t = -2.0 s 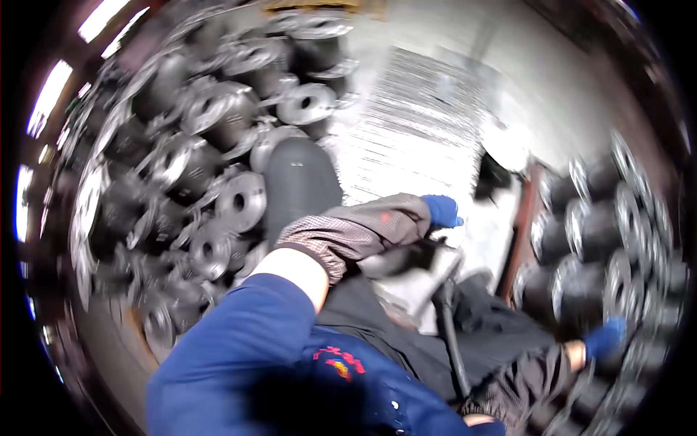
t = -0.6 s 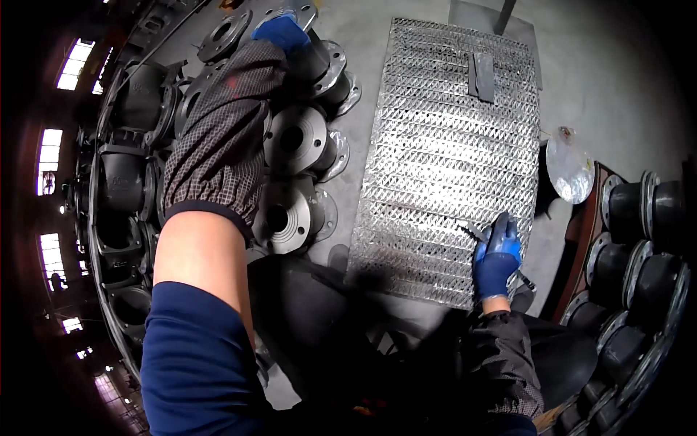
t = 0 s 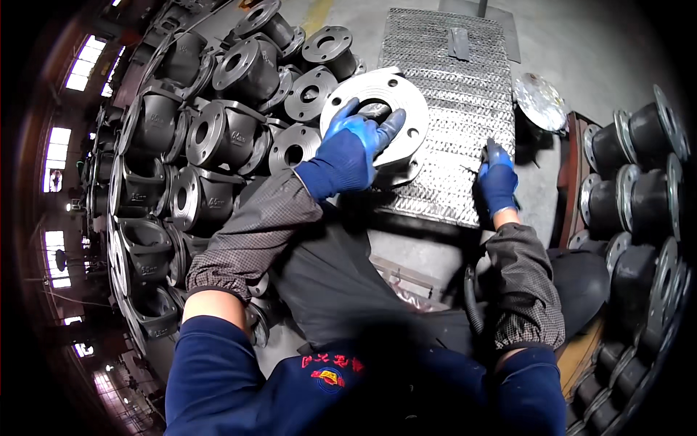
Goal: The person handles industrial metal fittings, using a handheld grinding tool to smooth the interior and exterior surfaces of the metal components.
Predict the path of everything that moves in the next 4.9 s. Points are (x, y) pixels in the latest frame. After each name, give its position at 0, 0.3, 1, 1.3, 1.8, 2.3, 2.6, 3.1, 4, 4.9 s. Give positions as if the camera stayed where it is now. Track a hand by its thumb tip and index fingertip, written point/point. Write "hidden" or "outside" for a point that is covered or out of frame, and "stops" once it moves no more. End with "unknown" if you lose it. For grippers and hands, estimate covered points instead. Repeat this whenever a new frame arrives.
flanged cast metal valve body: (376, 125) (382, 149) (385, 143) (418, 149) (454, 171) (406, 175) (397, 164) (389, 166) (340, 183) (355, 166)
thin flat metal scraper blade: (485, 178) (492, 165) (520, 115) (528, 98) (512, 119) (488, 133) (459, 144) (516, 148) (465, 152) (431, 163)
left hand: (372, 157)/(400, 112) (350, 162)/(366, 130) (338, 97)/(349, 109) (394, 108)/(386, 102) (449, 144)/(446, 123) (388, 114)/(405, 100) (366, 130)/(363, 115) (376, 171)/(340, 131) (281, 163)/(295, 154) (294, 151)/(310, 143)
right hand: (487, 160)/(488, 139) (520, 125)/(514, 108) (503, 113)/(489, 104) (509, 101)/(500, 96) (493, 122)/(481, 109) (460, 126)/(451, 123) (426, 127)/(425, 133) (507, 95)/(477, 104) (446, 134)/(430, 151) (413, 130)/(404, 147)

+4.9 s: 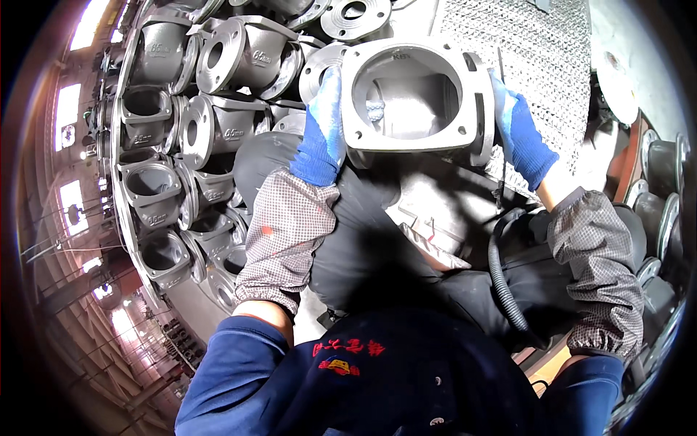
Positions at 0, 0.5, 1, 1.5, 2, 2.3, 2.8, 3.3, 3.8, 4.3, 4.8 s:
flanged cast metal valve body: (412, 100) (441, 112) (453, 99) (453, 72) (463, 63) (464, 61) (488, 73) (494, 82) (487, 73) (470, 66) (475, 69)
thin flat metal scraper blade: (501, 114) (520, 136) (532, 117) (536, 121) (540, 118) (543, 117) (549, 236) (534, 218) (554, 180) (571, 140) (582, 100)
left hand: (335, 74)/(355, 66) (375, 86)/(378, 54) (399, 75)/(412, 47) (405, 40)/(400, 19) (409, 48)/(424, 16) (435, 50)/(414, 7) (481, 83)/(433, 19) (492, 89)/(445, 14) (484, 85)/(434, 19) (446, 76)/(417, 29) (443, 60)/(401, 14)
right hand: (488, 72)/(470, 88) (494, 120)/(492, 89) (521, 74)/(507, 84) (529, 85)/(508, 91) (542, 72)/(513, 74) (540, 68)/(514, 72) (569, 196)/(515, 199) (539, 228)/(533, 198) (507, 77)/(557, 66) (483, 57)/(539, 42) (576, 113)/(576, 93)

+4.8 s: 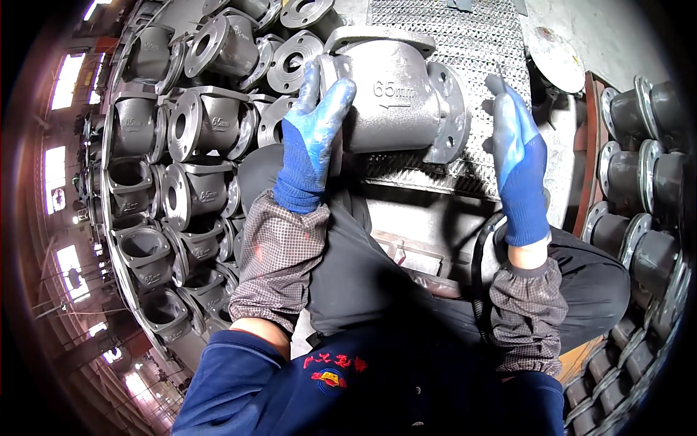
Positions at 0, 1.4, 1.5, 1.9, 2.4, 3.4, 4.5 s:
flanged cast metal valve body: (390, 96) (396, 96) (398, 99) (400, 106) (397, 101) (400, 101) (405, 113)
thin flat metal scraper blade: (503, 87) (466, 144) (432, 167) (361, 167) (486, 156) (470, 168) (516, 111)
pencil grinder with ribbed hose: hidden (401, 141) (372, 160) (367, 153) (442, 148) (434, 160) (493, 127)
left hand: (353, 99)/(317, 65) (368, 114)/(360, 78) (363, 106)/(358, 70) (366, 124)/(375, 118) (393, 118)/(344, 58) (394, 123)/(350, 67) (366, 124)/(353, 71)
right hand: (497, 103)/(497, 83) (422, 165)/(409, 142) (387, 183)/(379, 157) (365, 179)/(390, 166) (440, 168)/(415, 156) (440, 174)/(430, 157) (501, 134)/(491, 123)

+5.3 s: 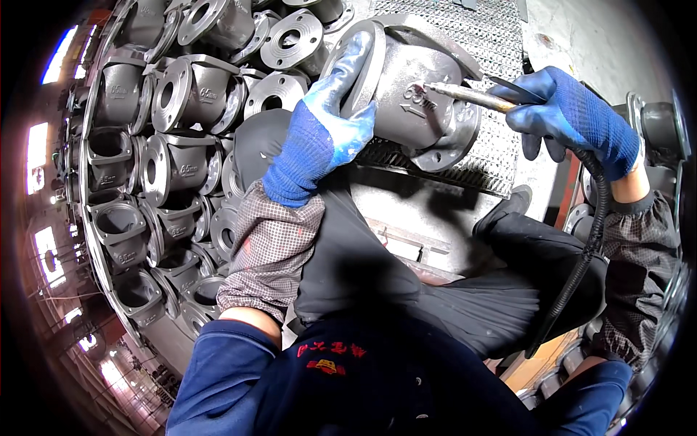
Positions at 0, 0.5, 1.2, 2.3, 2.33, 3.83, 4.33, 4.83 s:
flanged cast metal valve body: (408, 93) (406, 93) (413, 88) (410, 83) (409, 84) (407, 84) (407, 83) (401, 79)
thin flat metal scraper blade: (517, 90) (527, 98) (398, 167) (539, 218) (540, 219) (562, 108) (560, 105) (560, 85)
pencil grinder with ribbed hose: (499, 104) (502, 109) (357, 144) (471, 227) stops
left hand: (369, 103)/(363, 47) (372, 104)/(364, 47) (351, 100)/(367, 56) (384, 116)/(355, 49) (380, 114)/(354, 47) (375, 134)/(333, 65) (373, 133)/(335, 60) (381, 130)/(342, 55)
right hand: (514, 113)/(499, 107) (522, 117)/(503, 105) (372, 163)/(336, 199) (546, 186)/(512, 174) (544, 188)/(507, 178) (569, 120)/(566, 112) (570, 125)/(562, 115) (569, 112)/(561, 92)

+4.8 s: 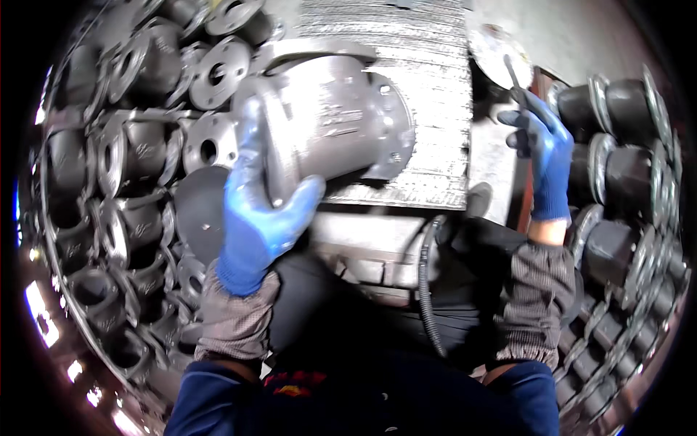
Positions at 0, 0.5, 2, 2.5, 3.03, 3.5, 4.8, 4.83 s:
thin flat metal scraper blade: (515, 85) (383, 135) (373, 134) (379, 132) (375, 144) stops
left hand: (310, 181)/(258, 104) (327, 177)/(270, 99) (323, 180)/(274, 100) stops
right hand: (527, 115)/(517, 92) (416, 177)/(409, 140) (403, 171)/(396, 140) (407, 174)/(396, 139) (401, 175)/(389, 144) (403, 175)/(391, 143) (409, 179)/(396, 147) (409, 179)/(396, 147)

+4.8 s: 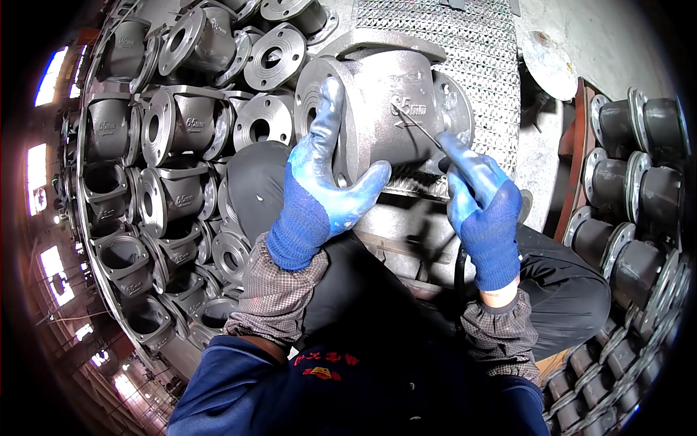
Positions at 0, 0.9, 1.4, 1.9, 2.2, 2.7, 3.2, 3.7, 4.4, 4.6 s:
thin flat metal scraper blade: (427, 133) (433, 134) (564, 117) (556, 109) (555, 109) (460, 128) (426, 130) stops
left hand: (378, 167)/(334, 86) (377, 164)/(330, 84) (367, 163)/(324, 88) (361, 164)/(319, 91) (367, 162)/(323, 88) (370, 162)/(322, 85) (366, 161)/(327, 88) (375, 165)/(326, 89) (370, 162)/(328, 86) (376, 164)/(325, 84)
right hand: (458, 173)/(448, 141) (463, 174)/(453, 140) (561, 138)/(559, 124) (553, 128)/(558, 111) (554, 130)/(553, 110) (483, 171)/(480, 132) (452, 167)/(442, 133) (453, 167)/(442, 131) (450, 168)/(435, 133) (453, 166)/(442, 131)

